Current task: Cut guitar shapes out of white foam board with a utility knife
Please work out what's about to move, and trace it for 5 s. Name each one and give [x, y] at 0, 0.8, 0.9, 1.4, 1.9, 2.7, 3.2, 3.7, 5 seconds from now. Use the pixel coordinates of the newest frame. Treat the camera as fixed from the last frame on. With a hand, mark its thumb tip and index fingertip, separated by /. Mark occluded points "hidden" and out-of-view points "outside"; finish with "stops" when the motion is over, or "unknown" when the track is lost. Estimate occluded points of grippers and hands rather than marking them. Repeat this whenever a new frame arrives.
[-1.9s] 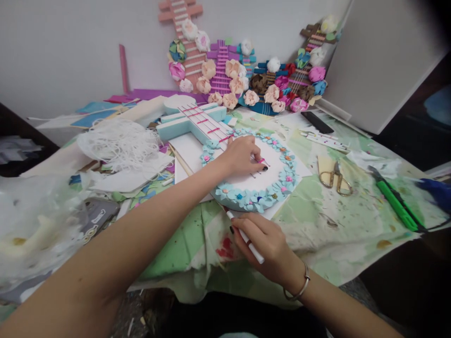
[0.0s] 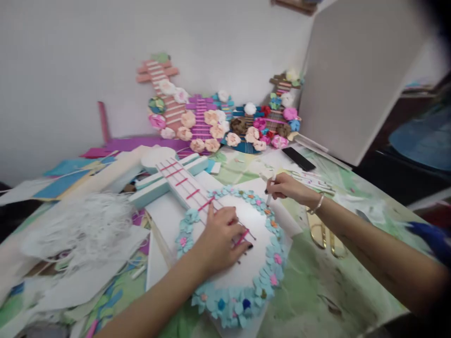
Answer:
white marker pen: [271, 190] [161, 182] [161, 183] [161, 188] [170, 197] [159, 192] [160, 189] [164, 192] [168, 207]
left hand: [250, 244]/[246, 238] [243, 243]/[239, 235] [242, 243]/[239, 235] [242, 243]/[240, 235] [241, 242]/[240, 235] stops
right hand: [268, 191]/[271, 195] [164, 188]/[160, 191] [164, 189]/[160, 191] [164, 191]/[162, 195] [171, 201]/[170, 204] [162, 199]/[161, 201] [162, 193]/[160, 197] [165, 198]/[165, 201] [170, 213]/[172, 215]

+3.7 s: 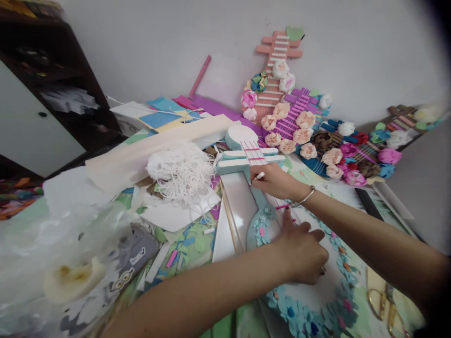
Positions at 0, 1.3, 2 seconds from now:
white marker pen: [259, 177] [264, 194] [262, 190]
right hand: [257, 182]/[255, 185] [262, 201]/[268, 204] [258, 196]/[262, 200]

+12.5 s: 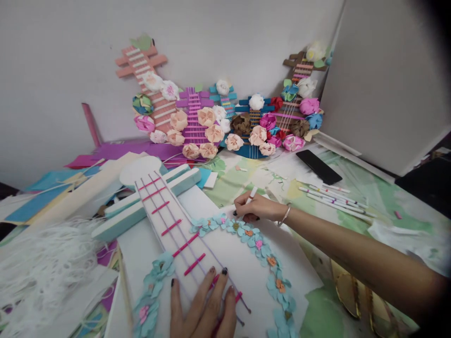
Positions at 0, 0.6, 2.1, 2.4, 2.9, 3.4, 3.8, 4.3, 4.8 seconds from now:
white marker pen: [247, 201] [278, 219] [339, 324] [326, 318] [322, 314] outside outside outside hidden
right hand: [239, 217]/[248, 215] [266, 233]/[275, 235] [322, 326]/[312, 310] [319, 323]/[314, 310] [314, 319]/[310, 313] outside outside outside outside

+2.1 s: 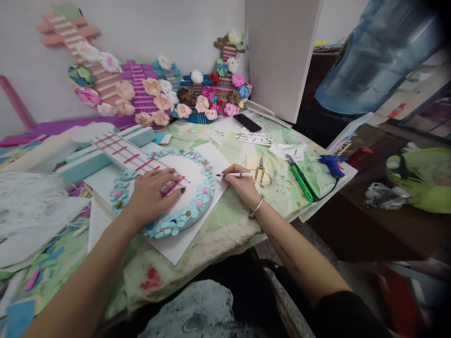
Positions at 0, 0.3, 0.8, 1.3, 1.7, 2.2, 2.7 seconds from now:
white marker pen: [235, 175] [231, 176] [229, 175] [235, 181] [230, 191] [210, 236] [146, 287]
right hand: [226, 177]/[224, 175] [226, 178]/[225, 175] [224, 177]/[223, 177] [226, 180]/[230, 184] [224, 190]/[227, 191] [208, 226]/[208, 227] [161, 254]/[164, 263]

